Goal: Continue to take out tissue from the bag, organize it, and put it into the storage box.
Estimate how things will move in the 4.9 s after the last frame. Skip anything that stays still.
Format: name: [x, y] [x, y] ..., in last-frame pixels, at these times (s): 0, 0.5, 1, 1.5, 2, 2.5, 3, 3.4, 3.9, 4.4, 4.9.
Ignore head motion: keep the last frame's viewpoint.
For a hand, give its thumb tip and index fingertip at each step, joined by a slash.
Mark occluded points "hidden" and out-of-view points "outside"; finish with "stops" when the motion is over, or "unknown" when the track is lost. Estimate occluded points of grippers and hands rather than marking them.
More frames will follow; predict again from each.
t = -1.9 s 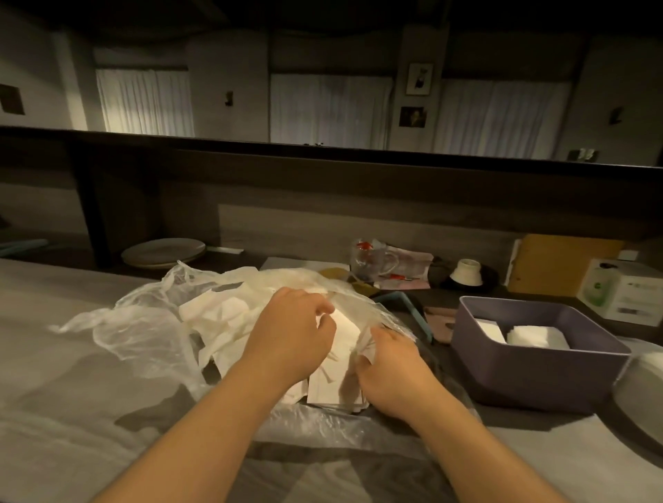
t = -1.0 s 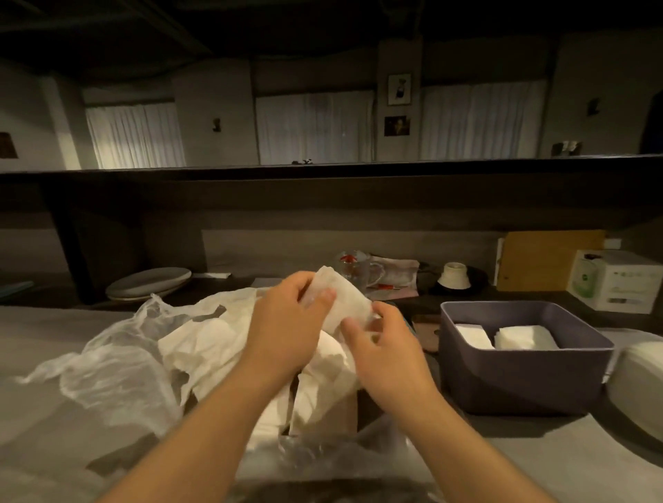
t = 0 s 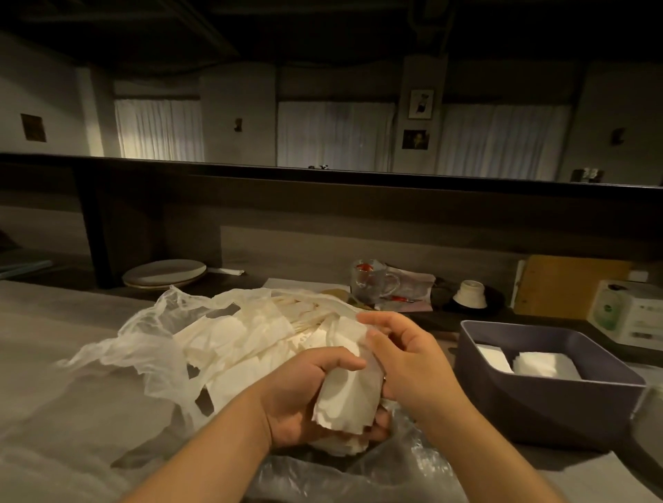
stack of folded white tissues: [349, 382] [345, 392] [341, 392] [338, 383] [312, 360] [306, 352] [306, 351] [307, 351] [310, 355] [310, 353] [329, 378]
folded white tissue: hidden hidden hidden hidden [336, 414] [329, 422] [329, 424] [327, 422] [325, 424] [339, 417] [344, 382]
left hand: [369, 369]/[386, 378] [358, 359]/[385, 371] [360, 360]/[390, 378] [360, 362]/[386, 369] [323, 320]/[350, 329] [311, 309]/[339, 318] [309, 308]/[338, 317] [312, 310]/[340, 320] [315, 312]/[341, 322] [314, 315]/[338, 323] [338, 310]/[383, 348]
right hand: [368, 327]/[357, 316] [366, 337]/[359, 335] [361, 337]/[347, 325] [364, 326]/[351, 321] [367, 374]/[363, 358] [321, 413]/[331, 396] [325, 414]/[315, 409] [320, 441]/[310, 422] [327, 429]/[316, 423] [338, 395]/[329, 397] [357, 336]/[352, 341]

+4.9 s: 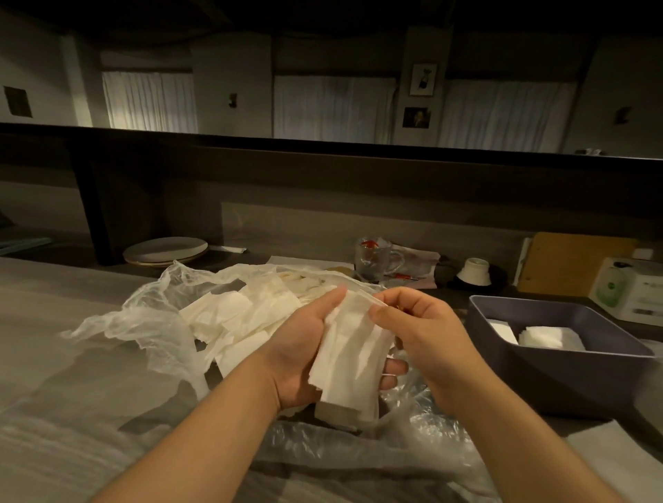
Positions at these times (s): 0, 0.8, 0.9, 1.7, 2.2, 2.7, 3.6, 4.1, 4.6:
stack of folded white tissues: [340, 351] [345, 359] [345, 359] [348, 358] [341, 347] [357, 364] [349, 363] [349, 369] [316, 323]
folded white tissue: [354, 355] [348, 359] [347, 359] [351, 355] [364, 338] [359, 361] hidden hidden hidden
left hand: [349, 283]/[394, 321] [373, 343]/[395, 336] [377, 344]/[397, 335] [384, 340]/[402, 359] [344, 284]/[396, 323] [376, 295]/[408, 335] [382, 347]/[396, 355] [378, 350]/[397, 357] [319, 280]/[342, 287]
right hand: [369, 309]/[364, 314] [359, 310]/[362, 299] [361, 310]/[364, 302] [367, 302]/[369, 295] [389, 293]/[385, 299] [369, 304]/[371, 298] [367, 310]/[360, 295] [363, 308]/[353, 290] [353, 365]/[352, 351]

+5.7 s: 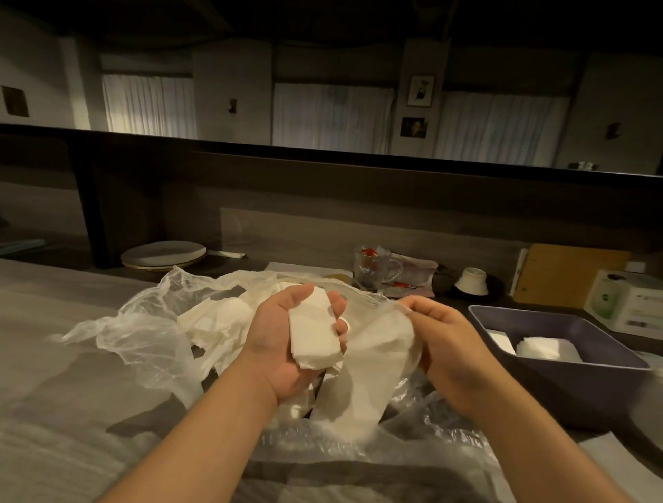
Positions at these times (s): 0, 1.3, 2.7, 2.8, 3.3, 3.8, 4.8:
stack of folded white tissues: [314, 330] [313, 325] [338, 350] [344, 351] [350, 358] [346, 357] [319, 336]
folded white tissue: [373, 363] [366, 391] [353, 353] [358, 351] [353, 353] hidden hidden
left hand: [321, 291]/[343, 294] [320, 288]/[342, 290] [357, 303]/[387, 323] [352, 293]/[396, 324] [369, 305]/[395, 324] [375, 319]/[396, 328] [330, 297]/[350, 299]
right hand: [385, 311]/[378, 319] [368, 353]/[374, 363] [373, 317]/[364, 322] [377, 314]/[370, 318] [373, 308]/[369, 289] [377, 308]/[370, 294] [366, 351]/[395, 377]

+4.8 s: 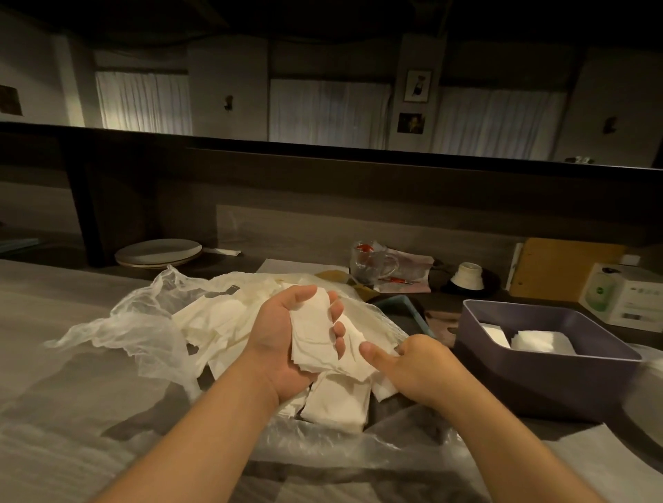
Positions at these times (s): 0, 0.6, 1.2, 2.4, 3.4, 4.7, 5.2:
stack of folded white tissues: [313, 332] [316, 333] [329, 336] [310, 320] [310, 324] [308, 318] [333, 333]
folded white tissue: [375, 365] [378, 347] [347, 324] hidden hidden hidden hidden
small wad of white tissues: [338, 402] [338, 402] [338, 402] [335, 402] [333, 401] [334, 379] [354, 353]
left hand: [324, 293]/[344, 295] [327, 297]/[347, 299] [316, 268]/[366, 303] [321, 286]/[335, 285] [320, 290]/[332, 290] [321, 288]/[332, 290] [339, 284]/[370, 307]
right hand: [360, 346]/[390, 372] [386, 336]/[385, 342] [349, 318]/[345, 328] [334, 391]/[350, 366] [328, 426]/[325, 388] [325, 364]/[331, 370] [360, 303]/[349, 298]

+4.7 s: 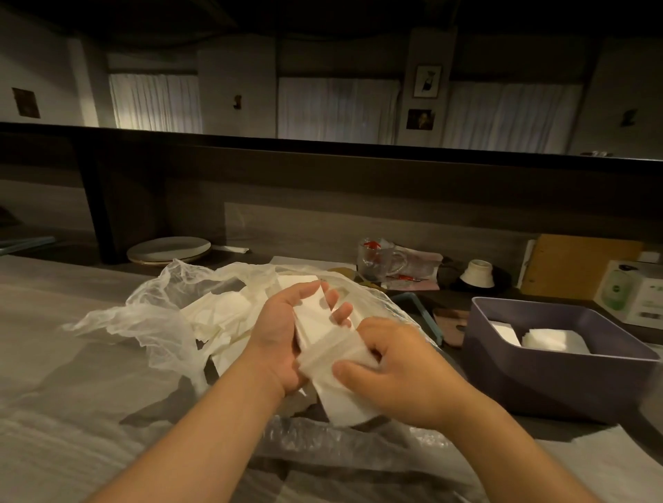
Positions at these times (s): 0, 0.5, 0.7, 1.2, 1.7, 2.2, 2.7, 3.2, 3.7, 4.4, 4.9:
stack of folded white tissues: [314, 314] [339, 329] [342, 334] [346, 355] [351, 352] [352, 352] [346, 346] [341, 349] [347, 366] [314, 324] [308, 319]
small wad of white tissues: [340, 375] [360, 349] [360, 352] hidden hidden hidden hidden hidden hidden hidden hidden
left hand: [328, 285]/[338, 286] [345, 280]/[377, 304] [337, 269]/[382, 301] [358, 292]/[382, 308] [386, 316]/[400, 326] [388, 328]/[397, 314] [371, 309]/[387, 319] [365, 327]/[380, 312] [380, 359]/[401, 345] [329, 290]/[350, 292] [315, 278]/[339, 281]
right hand: [331, 361]/[337, 367] [367, 299]/[356, 294] [368, 301]/[360, 295] [344, 330]/[348, 305] [364, 311]/[366, 307] [361, 313]/[352, 272] [327, 404]/[353, 263] [359, 309]/[367, 261] [367, 315]/[358, 294] [376, 341]/[366, 323] [354, 326]/[349, 307]

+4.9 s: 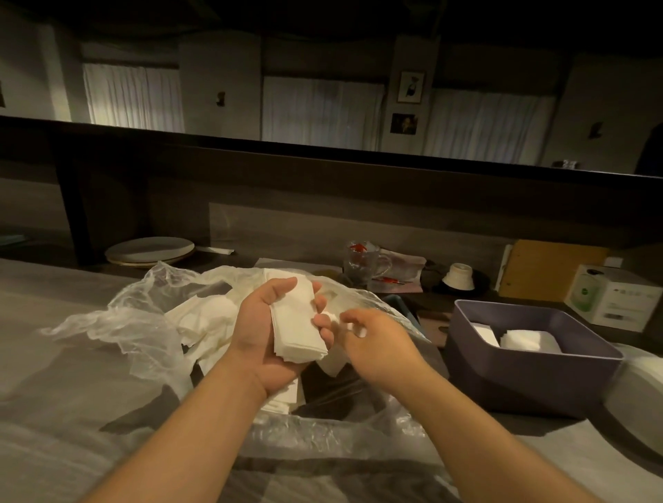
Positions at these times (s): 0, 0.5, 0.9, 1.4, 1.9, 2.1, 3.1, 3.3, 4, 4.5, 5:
stack of folded white tissues: [296, 322] [281, 312] [291, 315] [298, 321] [327, 354] [347, 357] [305, 326] [304, 327] [307, 328] [328, 358] [347, 361]
small wad of white tissues: [338, 344] [359, 386] [367, 391] [371, 390] [373, 365] [361, 357] hidden hidden hidden hidden hidden
folded white tissue: hidden hidden hidden hidden hidden hidden [368, 394] [363, 391] [369, 369] [354, 364] [358, 355]
left hand: [304, 281]/[326, 284] [287, 272]/[315, 272] [299, 280]/[323, 282] [308, 286]/[331, 288] [352, 311]/[366, 318] [359, 300]/[391, 331] [313, 288]/[335, 298] [313, 288]/[336, 298] [315, 289]/[338, 298] [362, 312]/[373, 317] [375, 326]/[396, 337]
right hand: [341, 328]/[335, 310] [312, 347]/[315, 344] [356, 358]/[349, 337] [371, 358]/[363, 349] [370, 320]/[363, 321] [370, 313]/[365, 308] [349, 392]/[349, 354] [344, 418]/[339, 362] [368, 352]/[354, 348] [365, 324]/[359, 310] [377, 308]/[372, 300]

